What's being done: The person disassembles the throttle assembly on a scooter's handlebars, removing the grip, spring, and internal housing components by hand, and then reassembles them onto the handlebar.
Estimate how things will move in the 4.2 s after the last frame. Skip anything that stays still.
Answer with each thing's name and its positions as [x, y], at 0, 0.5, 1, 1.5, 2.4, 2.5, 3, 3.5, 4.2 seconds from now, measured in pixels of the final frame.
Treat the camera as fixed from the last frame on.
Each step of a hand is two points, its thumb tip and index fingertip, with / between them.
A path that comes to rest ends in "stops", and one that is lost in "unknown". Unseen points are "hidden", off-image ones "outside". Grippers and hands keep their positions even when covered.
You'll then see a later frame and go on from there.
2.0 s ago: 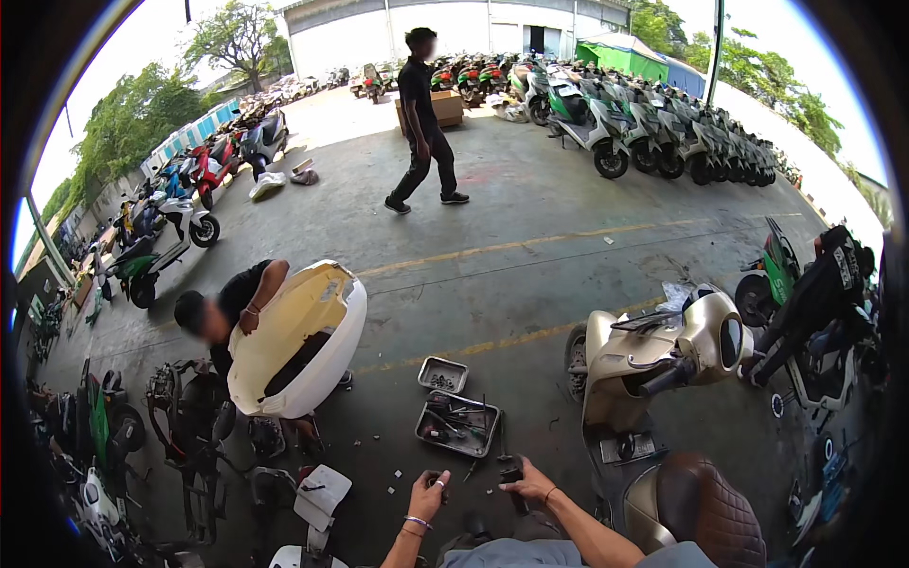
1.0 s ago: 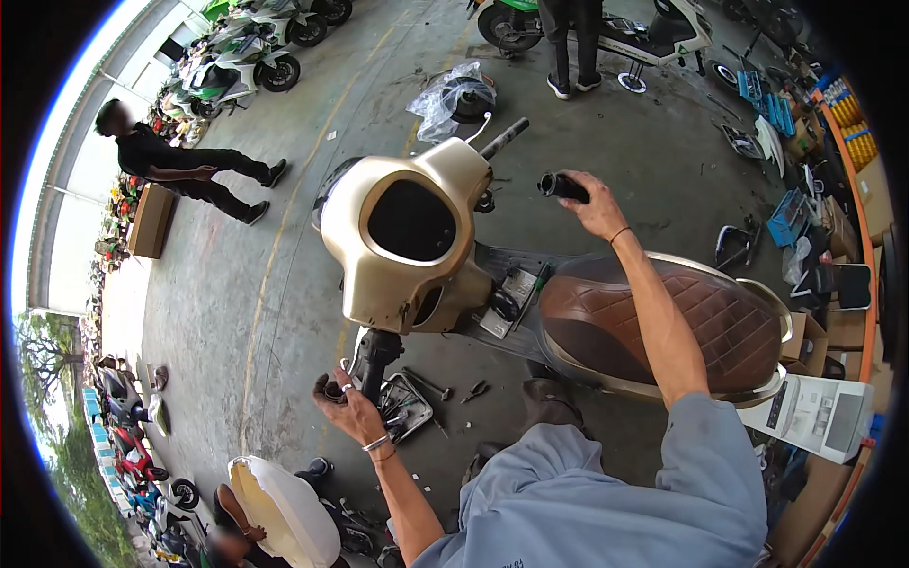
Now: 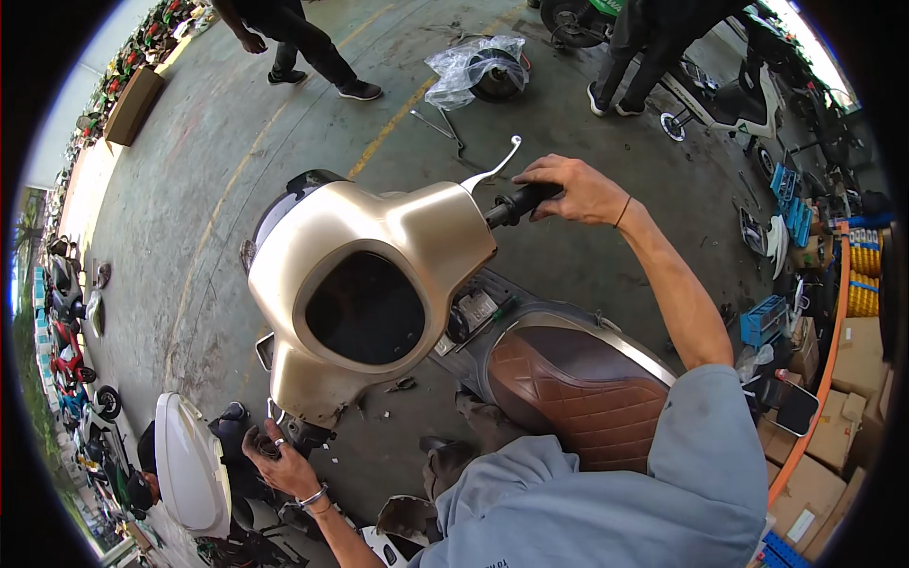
black throttle grip: [528, 200] [518, 187] [523, 187] [516, 194] [497, 204] [504, 208] [629, 264] [531, 436] [487, 450]
metal coil spring: [267, 446] [265, 445] [262, 444] [261, 449] [256, 451] [256, 445] [255, 451] [487, 434] hidden
left hand: [267, 421]/[255, 430] [262, 425]/[252, 431] [263, 423]/[254, 430] [259, 428]/[252, 433] [253, 428]/[243, 432] [253, 423]/[245, 427] [249, 431]/[249, 429] [528, 433]/[512, 394] [469, 448]/[470, 429]
right hand: [538, 214]/[521, 182] [548, 169]/[552, 186] [557, 173]/[542, 165] [518, 137]/[531, 134] [485, 139]/[489, 103] [515, 200]/[511, 180] [649, 231]/[619, 255] [552, 423]/[551, 380] [480, 467]/[494, 423]

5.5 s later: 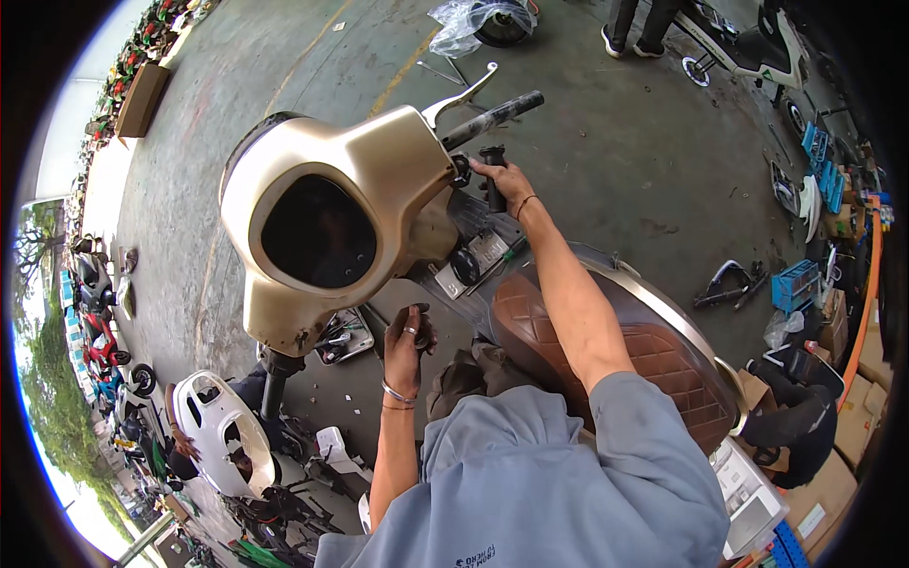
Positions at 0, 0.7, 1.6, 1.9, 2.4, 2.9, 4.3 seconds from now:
black throttle grip: [496, 177] [554, 240] [670, 299] [804, 265] [511, 266] [560, 273] [560, 287]
metal coil spring: [423, 334] [422, 325] [427, 343] [412, 344] [442, 306] [525, 322] [490, 317]
left hand: [410, 309]/[427, 309] [417, 319]/[424, 300] [421, 360]/[439, 335] [408, 367]/[433, 330] [452, 336]/[439, 283] [565, 349]/[503, 297] [513, 335]/[468, 304]
right hand: [469, 163]/[478, 163] [534, 217]/[540, 223] [696, 284]/[680, 263] [858, 282]/[795, 225] [528, 305]/[510, 215] [586, 255]/[528, 269] [554, 252]/[534, 306]

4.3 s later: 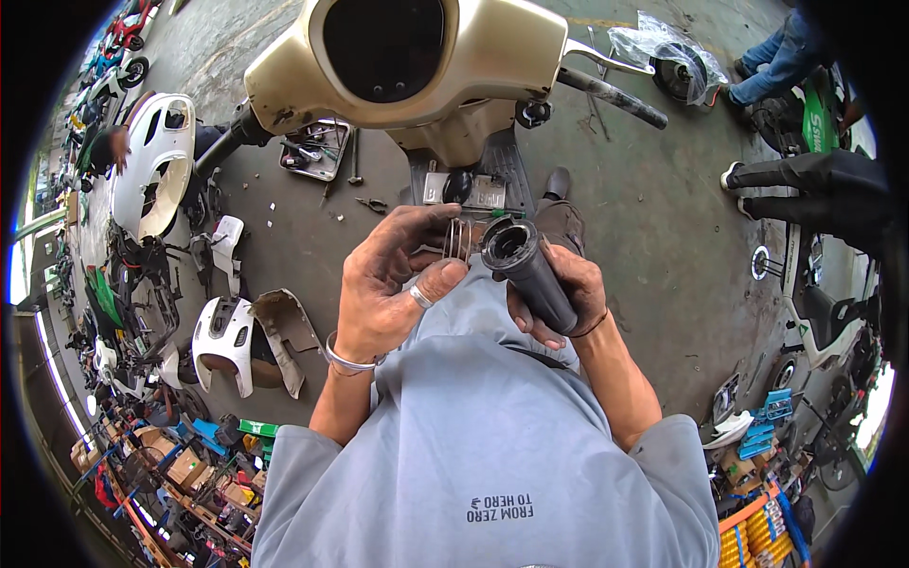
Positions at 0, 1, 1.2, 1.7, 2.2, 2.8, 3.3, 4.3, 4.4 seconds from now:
black throttle grip: [530, 274] [503, 277] [489, 261] [494, 243] [494, 250] [519, 250] [521, 242] [433, 179] [436, 171]
metal coil spring: [457, 239] [439, 254] [436, 255] [434, 238] [441, 259] [463, 241] [435, 284] [325, 220] [325, 220]
left hand: [462, 272]/[450, 210] [455, 284]/[435, 223] [453, 287]/[430, 226] [458, 280]/[410, 200] [486, 310]/[440, 220] [504, 278]/[473, 211] [470, 268]/[475, 263] [349, 219]/[346, 223] [347, 215]/[343, 220]
right hand: [555, 244]/[494, 267] [529, 273]/[488, 260] [506, 284]/[491, 243] [512, 269]/[505, 226] [511, 277]/[501, 229] [529, 267]/[518, 224] [515, 253]/[508, 221] [421, 202]/[448, 185] [424, 192]/[451, 176]

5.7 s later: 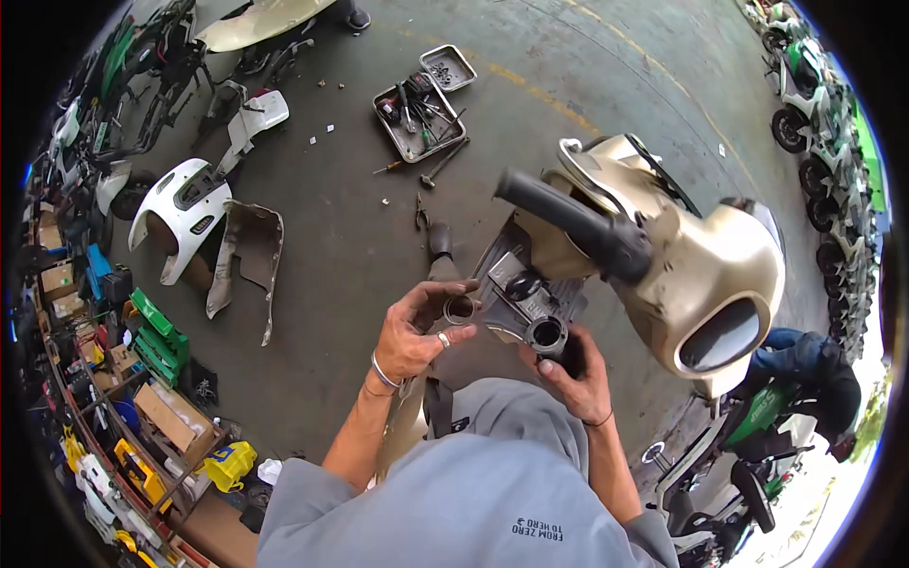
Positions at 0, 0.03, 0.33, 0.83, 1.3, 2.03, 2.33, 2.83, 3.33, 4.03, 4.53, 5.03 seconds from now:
black throttle grip: [554, 342] [562, 354] [624, 420] [656, 434] [654, 439] [648, 452] [648, 453] [646, 454] [642, 452] [648, 452] [643, 463] [638, 461]
metal coil spring: [459, 308] [473, 323] [634, 442] [677, 449] [692, 474] [690, 466] [686, 461] [679, 459] [674, 456] [686, 469] [685, 471] [670, 475]
left hand: [476, 327]/[466, 290] [485, 347]/[476, 303] [607, 459]/[619, 387] [653, 450]/[682, 422] [657, 462]/[693, 438] [673, 463]/[680, 417] [669, 455]/[675, 417] [663, 450]/[668, 415] [659, 451]/[662, 409] [651, 475]/[680, 458] [655, 467]/[676, 465] [637, 476]/[662, 471]
right hand: [539, 364]/[553, 332] [547, 376]/[559, 341] [604, 446]/[624, 404] [641, 454]/[659, 418] [639, 461]/[650, 423] [649, 468]/[643, 430] [650, 466]/[643, 431] [645, 470]/[642, 429] [640, 469]/[636, 430] [642, 472]/[652, 427] [649, 478]/[635, 437] [635, 479]/[633, 439]

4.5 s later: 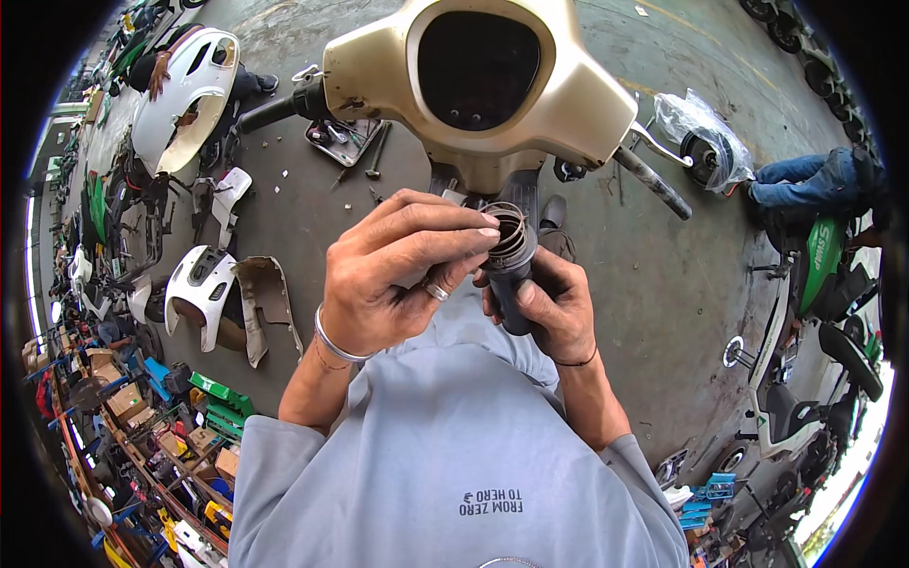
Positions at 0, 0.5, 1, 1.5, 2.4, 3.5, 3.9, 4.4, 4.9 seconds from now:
black throttle grip: [511, 277] [510, 279] [503, 260] [507, 269] [515, 274] [514, 264] [550, 249] [553, 257] [484, 241]
metal coil spring: [503, 229] [492, 253] [477, 238] [467, 250] [478, 261] [479, 250] [531, 220] [545, 220] [478, 189]
left hand: [477, 255]/[489, 230] [463, 283]/[484, 255] [454, 242]/[460, 203] [431, 289]/[459, 218] [451, 285]/[485, 232] [468, 276]/[474, 224] [511, 262]/[510, 179] [548, 270]/[548, 181] [494, 212]/[486, 173]
right hand: [518, 291]/[487, 248] [505, 304]/[492, 255] [488, 298]/[493, 237] [488, 306]/[499, 233] [500, 312]/[512, 239] [494, 298]/[505, 235] [540, 280]/[537, 226] [560, 275]/[538, 229] [578, 185]/[573, 184]

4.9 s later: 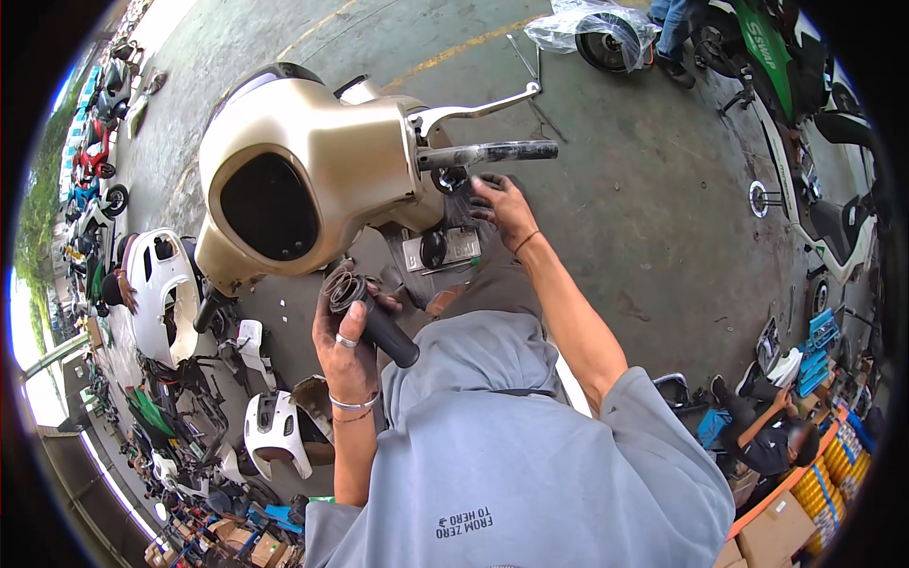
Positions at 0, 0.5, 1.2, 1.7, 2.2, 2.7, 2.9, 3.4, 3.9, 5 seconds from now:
black throttle grip: [378, 325] [390, 314] [415, 311] [430, 307] [432, 298] [422, 273] [412, 276] [457, 270] [444, 314] [608, 204]
metal coil spring: [345, 291] [363, 281] [399, 279] [418, 276] [420, 265] [405, 224] [392, 228] [440, 223] [431, 274] [569, 177]
black throttle switch housing: [450, 179] [509, 177] [560, 157] [558, 165] [560, 160] [511, 156] [474, 149] [486, 156] [463, 158] [486, 164]
left hand: [360, 306]/[351, 265] [387, 300]/[367, 260] [426, 299]/[403, 255] [442, 295]/[423, 254] [443, 287]/[425, 246] [422, 242]/[405, 199] [410, 232]/[396, 193] [462, 254]/[447, 209] [455, 293]/[440, 264] [433, 157]/[460, 156]
right hand: [475, 179]/[477, 177] [526, 154]/[514, 153] [564, 135]/[559, 149] [564, 148]/[553, 161] [552, 145]/[542, 163] [508, 136]/[505, 140] [478, 136]/[481, 138] [506, 140]/[506, 131] [502, 157]/[500, 142] [624, 210]/[611, 194]

